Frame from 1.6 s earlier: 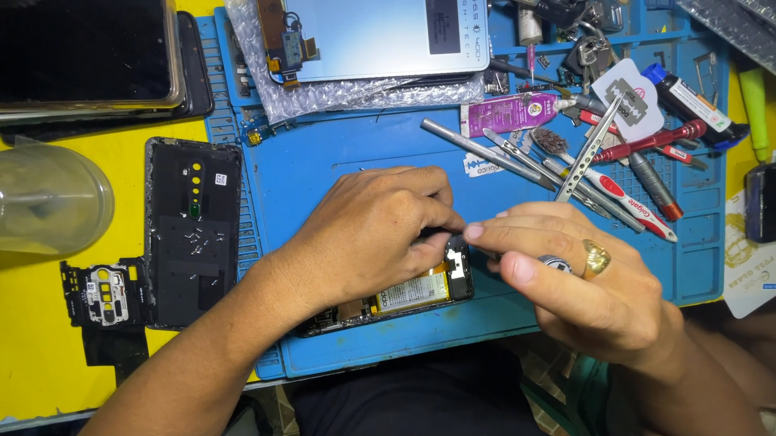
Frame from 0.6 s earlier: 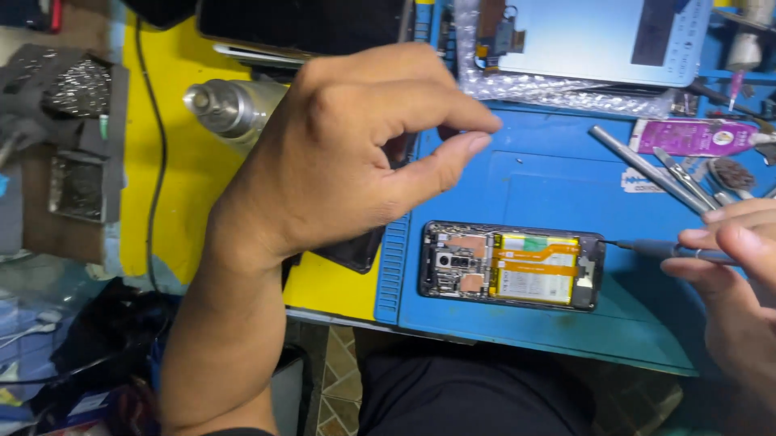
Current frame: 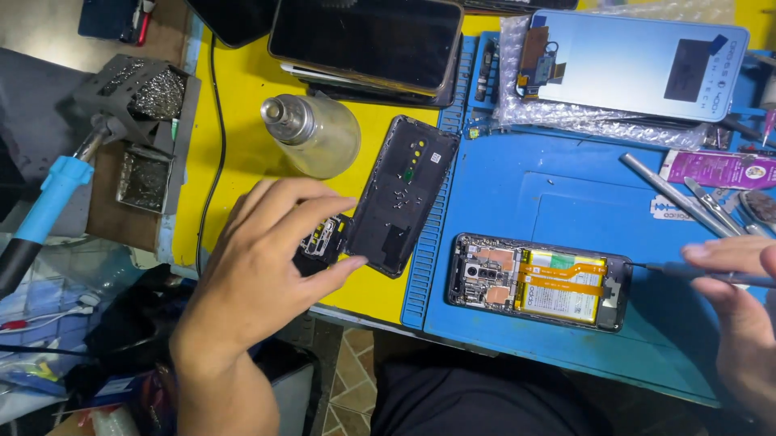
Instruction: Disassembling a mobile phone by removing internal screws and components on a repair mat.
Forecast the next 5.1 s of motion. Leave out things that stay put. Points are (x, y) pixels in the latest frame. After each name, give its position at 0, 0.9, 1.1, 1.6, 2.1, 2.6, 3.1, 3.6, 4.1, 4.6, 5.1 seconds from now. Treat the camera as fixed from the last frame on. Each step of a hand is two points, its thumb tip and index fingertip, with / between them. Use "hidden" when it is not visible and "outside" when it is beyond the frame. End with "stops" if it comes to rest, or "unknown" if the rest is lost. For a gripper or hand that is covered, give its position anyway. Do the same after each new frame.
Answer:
grey precision screwdriver: (706, 274) (706, 274) (717, 279) (736, 278) (742, 274) (767, 291) (738, 310) (723, 301) (701, 305) (693, 301) (769, 295)
left hand: (357, 263)/(352, 204) (384, 228)/(387, 221) (394, 221)/(377, 243) (568, 255)/(546, 253) (623, 266)/(625, 262) (630, 273)/(621, 273) (622, 282)/(627, 281) (533, 188)/(532, 181) (479, 160)/(474, 154) (410, 201)/(412, 190) (414, 203)/(405, 191)
right hand: (711, 272)/(714, 259) (696, 278)/outside (731, 275)/(749, 267) (694, 281)/(727, 261) (691, 272)/(737, 255) (722, 294)/outside (726, 314)/(759, 308) (715, 320)/(755, 302) (693, 315)/(739, 300) (697, 304)/(746, 289) (763, 295)/outside

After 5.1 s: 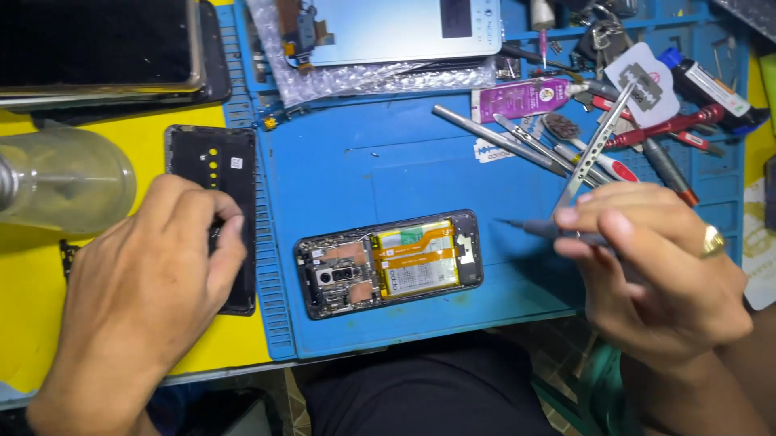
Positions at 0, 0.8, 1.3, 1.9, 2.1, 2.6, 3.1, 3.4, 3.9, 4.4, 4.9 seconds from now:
grey precision screwdriver: (567, 233) (561, 263) (539, 272) (529, 259) (530, 253) (511, 260) (520, 259) (523, 254) (514, 256) (501, 260) (512, 250)
left hand: (236, 233)/(221, 222) (472, 249)/(467, 245) (462, 250)/(475, 242) (211, 216)/(199, 203) (203, 234)/(190, 219) (229, 218)/(217, 215) (456, 252)/(446, 245) (453, 247)/(448, 243) (447, 243)/(442, 240) (440, 242)/(454, 237) (268, 206)/(266, 196)
right hand: (566, 232)/(591, 216) (546, 269)/(605, 263) (517, 284)/(536, 283) (535, 272)/(551, 251) (530, 263)/(536, 237) (513, 268)/(532, 249) (513, 256)/(521, 248) (520, 251)/(559, 243) (507, 256)/(542, 253) (477, 285)/(504, 263) (512, 260)/(529, 240)

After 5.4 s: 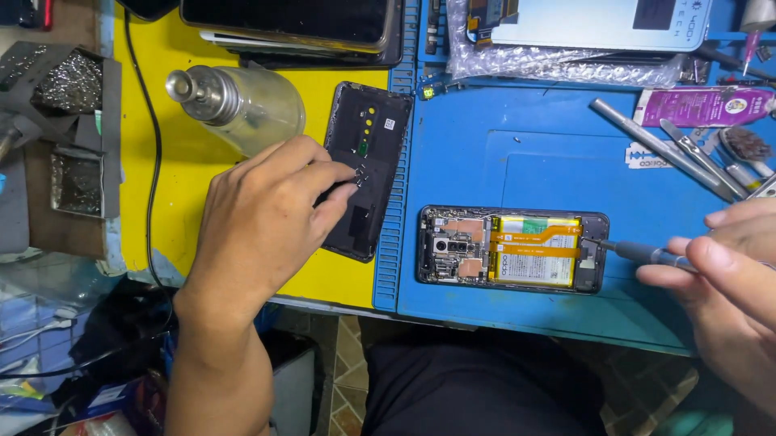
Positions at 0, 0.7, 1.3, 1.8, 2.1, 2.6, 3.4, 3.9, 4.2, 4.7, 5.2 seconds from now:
grey precision screwdriver: (661, 257) (669, 254) (686, 262) (693, 263) (691, 258) (690, 259) (719, 301) (709, 313) (706, 322) (704, 323) (689, 309)
left hand: (349, 191)/(346, 175) (353, 183)/(349, 192) (438, 189)/(414, 194) (590, 244)/(577, 233) (591, 244)/(589, 233) (592, 239)/(588, 233) (590, 258)/(602, 253) (599, 273)/(604, 266) (603, 270)/(601, 266) (595, 265)/(601, 267) (453, 164)/(450, 159)
right hand: (664, 270)/(703, 240) (657, 248)/(679, 234) (622, 261)/(659, 252) (630, 262)/(677, 253) (665, 264)/(683, 254) (641, 253)/(689, 250) (681, 292)/(755, 310) (708, 317)/(732, 329) (708, 364)/(707, 339) (658, 332)/(698, 335) (727, 344)/(717, 321)

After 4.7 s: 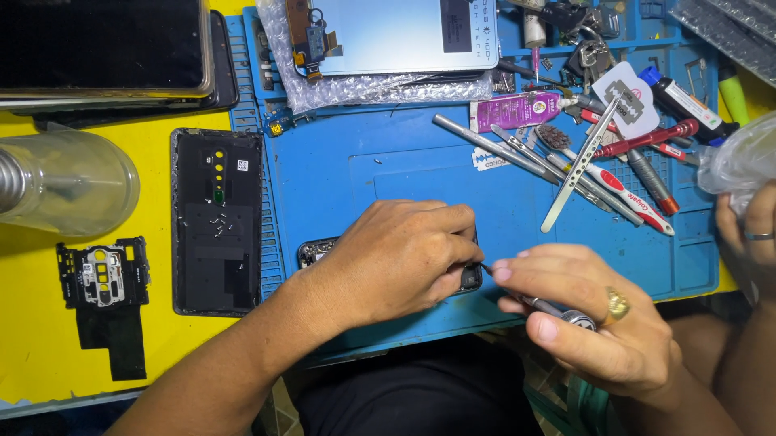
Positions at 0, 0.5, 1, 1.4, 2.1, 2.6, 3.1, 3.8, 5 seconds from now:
grey precision screwdriver: (541, 304) (531, 292) (528, 279) (531, 287) (539, 282) (548, 277) (552, 278) (542, 296) (510, 289)
left hand: (463, 267)/(470, 266) (300, 206)/(294, 202) (212, 269)/(205, 260) (226, 280)/(229, 270) (465, 253)/(446, 239) (472, 267)/(463, 254) (470, 268)/(463, 259) (454, 267)/(462, 263) (197, 219)/(194, 206)
right hand: (515, 319)/(535, 319) (565, 313)/(548, 300) (542, 291)/(543, 278) (526, 307)/(533, 294) (512, 289)/(524, 275) (512, 285)/(523, 274) (527, 284)/(546, 271) (548, 303)/(557, 303) (525, 300)/(507, 282)

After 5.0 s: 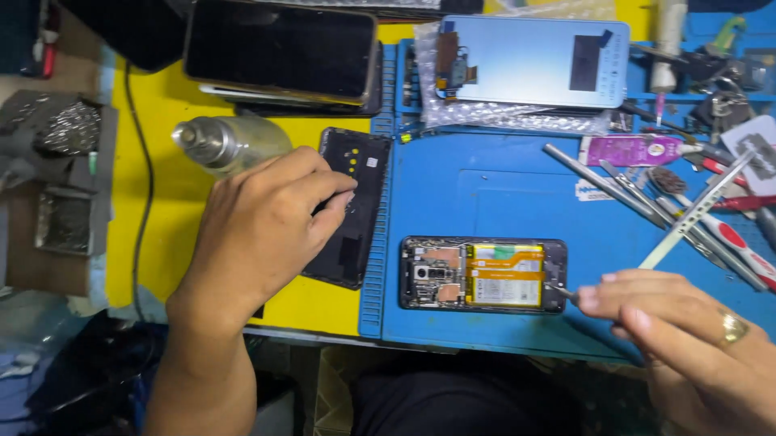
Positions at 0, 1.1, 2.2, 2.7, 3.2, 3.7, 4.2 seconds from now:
grey precision screwdriver: (612, 312) (606, 312) (619, 307) (616, 304) (609, 304) (666, 330) (656, 350)
left hand: (347, 198)/(347, 188) (468, 223)/(449, 219) (542, 275)/(541, 266) (543, 275)/(535, 266) (542, 275)/(536, 266) (562, 298)/(559, 289) (556, 309)/(566, 308)
right hand: (625, 328)/(614, 304) (594, 317)/(594, 290) (575, 307)/(606, 302) (579, 310)/(606, 300) (578, 306)/(594, 300) (613, 327)/(696, 330) (650, 357)/(668, 358)

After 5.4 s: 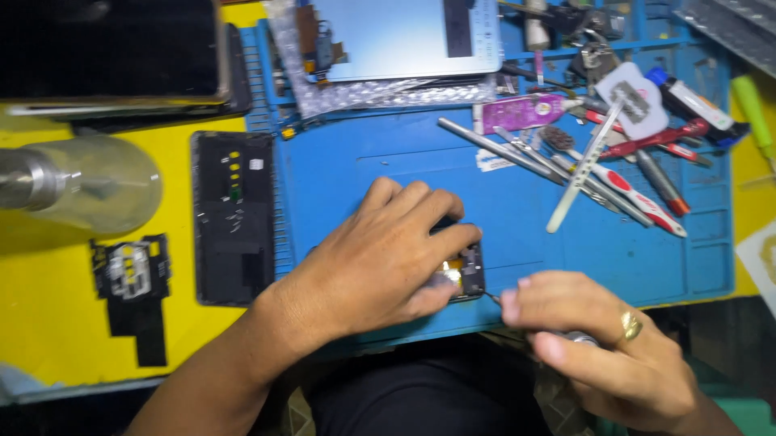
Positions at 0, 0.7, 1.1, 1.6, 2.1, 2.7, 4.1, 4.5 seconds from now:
grey precision screwdriver: (543, 327) (526, 311) (526, 317) (539, 319) (540, 314) (548, 323) (524, 343) (525, 309)
left hand: (449, 287)/(467, 239) (204, 233)/(200, 218) (216, 232)/(214, 233) (338, 234)/(318, 242) (466, 290)/(452, 283) (471, 301)/(461, 291) (455, 302)/(454, 298) (450, 305)/(461, 293)
right hand: (545, 365)/(534, 345) (498, 325)/(515, 305) (511, 330)/(516, 317) (510, 329)/(521, 325) (515, 324)/(527, 319) (521, 326)/(554, 329) (504, 372)/(507, 351) (532, 319)/(502, 300)

